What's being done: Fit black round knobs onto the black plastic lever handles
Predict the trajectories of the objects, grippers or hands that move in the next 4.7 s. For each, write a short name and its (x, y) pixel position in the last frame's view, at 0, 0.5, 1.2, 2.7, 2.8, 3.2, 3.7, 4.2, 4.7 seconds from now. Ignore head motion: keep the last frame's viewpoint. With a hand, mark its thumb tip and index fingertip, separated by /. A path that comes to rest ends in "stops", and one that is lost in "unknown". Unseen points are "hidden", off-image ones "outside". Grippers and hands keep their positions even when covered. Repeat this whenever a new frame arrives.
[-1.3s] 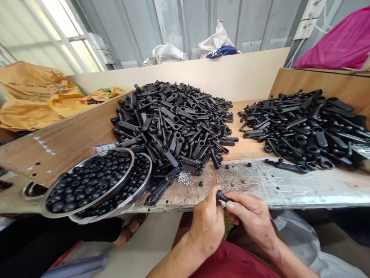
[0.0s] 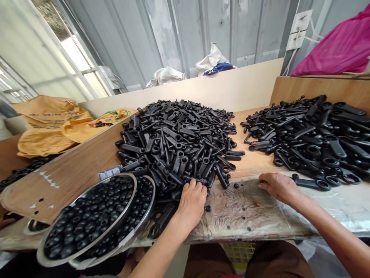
black plastic lever handle: (197, 182) (204, 181) (221, 229) (227, 233) (231, 234) (229, 235) (235, 240) (236, 230) (258, 163)
black round knob: (260, 190) (259, 196) (240, 215) (251, 227) (247, 230) (246, 233) (255, 241) hidden hidden
left hand: (195, 198)/(203, 197) (208, 185)/(210, 174) (219, 211)/(229, 217) (243, 246)/(240, 244) (246, 241)/(246, 244) (239, 235)/(243, 231) (240, 243)/(246, 240) (231, 235)/(234, 225) (228, 221)/(213, 192)
right hand: (261, 185)/(262, 188) (260, 201)/(253, 193) (242, 221)/(237, 213) (254, 232)/(247, 226) (246, 237)/(241, 233) (243, 242)/(240, 233) (255, 245)/(247, 238) (249, 231)/(244, 238) (272, 157)/(270, 157)

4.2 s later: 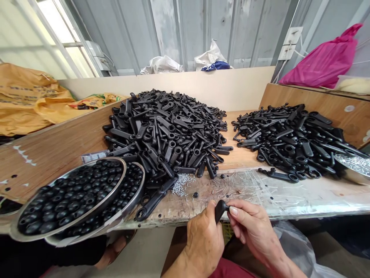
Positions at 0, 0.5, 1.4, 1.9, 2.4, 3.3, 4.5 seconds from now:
black plastic lever handle: (219, 211) (244, 155) hidden hidden hidden hidden hidden
black plastic lever handle: (210, 168) (210, 168) (209, 156) (206, 210) (200, 212) (208, 210) (215, 204)
black round knob: (222, 176) (222, 176) (227, 173) (223, 193) (221, 193) (224, 204) (222, 200)
left hand: (214, 216)/(217, 208) (212, 203)/(201, 178) (210, 160)/(212, 161) (208, 198)/(213, 189) (198, 197)/(206, 191) (217, 214)/(223, 215) (214, 209)/(210, 188)
right hand: (230, 208)/(226, 216) (255, 150)/(254, 150) (225, 177)/(221, 175) (220, 199)/(218, 194) (223, 198)/(217, 190) (226, 208)/(219, 203) (221, 197)/(217, 202)

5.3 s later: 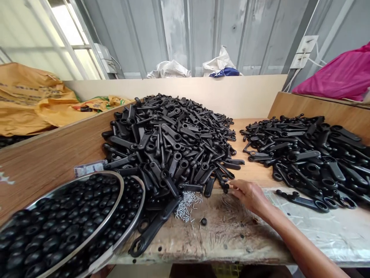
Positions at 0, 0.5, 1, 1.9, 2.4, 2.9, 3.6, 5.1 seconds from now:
black plastic lever handle: (209, 186) (209, 186) (209, 186) (236, 176) (222, 255) (208, 262) (217, 270) (225, 271)
black round knob: hidden hidden (255, 197) (279, 203) (270, 256) (246, 264) (251, 256) (246, 263)
right hand: (235, 192)/(230, 190) (229, 188)/(230, 190) (254, 200)/(247, 196) (282, 206)/(269, 202) (276, 266)/(260, 244) (251, 277)/(239, 258) (256, 260)/(245, 250) (248, 255)/(241, 267)

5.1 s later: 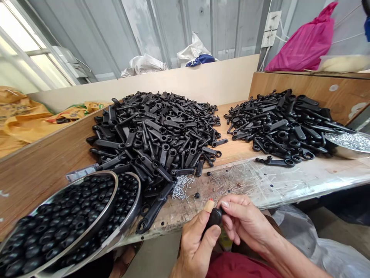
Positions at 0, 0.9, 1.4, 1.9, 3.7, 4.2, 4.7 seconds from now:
black plastic lever handle: (212, 222) (235, 230) (202, 222) (192, 227) hidden hidden hidden
black round knob: (222, 209) (217, 207) (215, 206) (201, 214) hidden hidden hidden
left hand: (215, 227)/(212, 204) (231, 238)/(233, 212) (206, 220)/(205, 200) (195, 228)/(192, 205) unknown
right hand: (222, 202)/(220, 214) (226, 206)/(230, 221) (218, 202)/(213, 202) (204, 214)/(198, 211) unknown

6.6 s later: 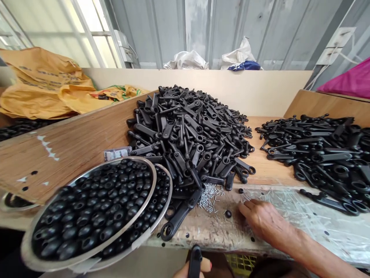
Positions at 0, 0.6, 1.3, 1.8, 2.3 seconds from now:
black plastic lever handle: hidden hidden (198, 267) (188, 274) (188, 271)
black round knob: hidden hidden (237, 230) (222, 271) outside
right hand: (254, 215)/(246, 218) (243, 188)/(241, 191) (246, 235)/(228, 224) (228, 271)/(209, 264) outside/(209, 275)

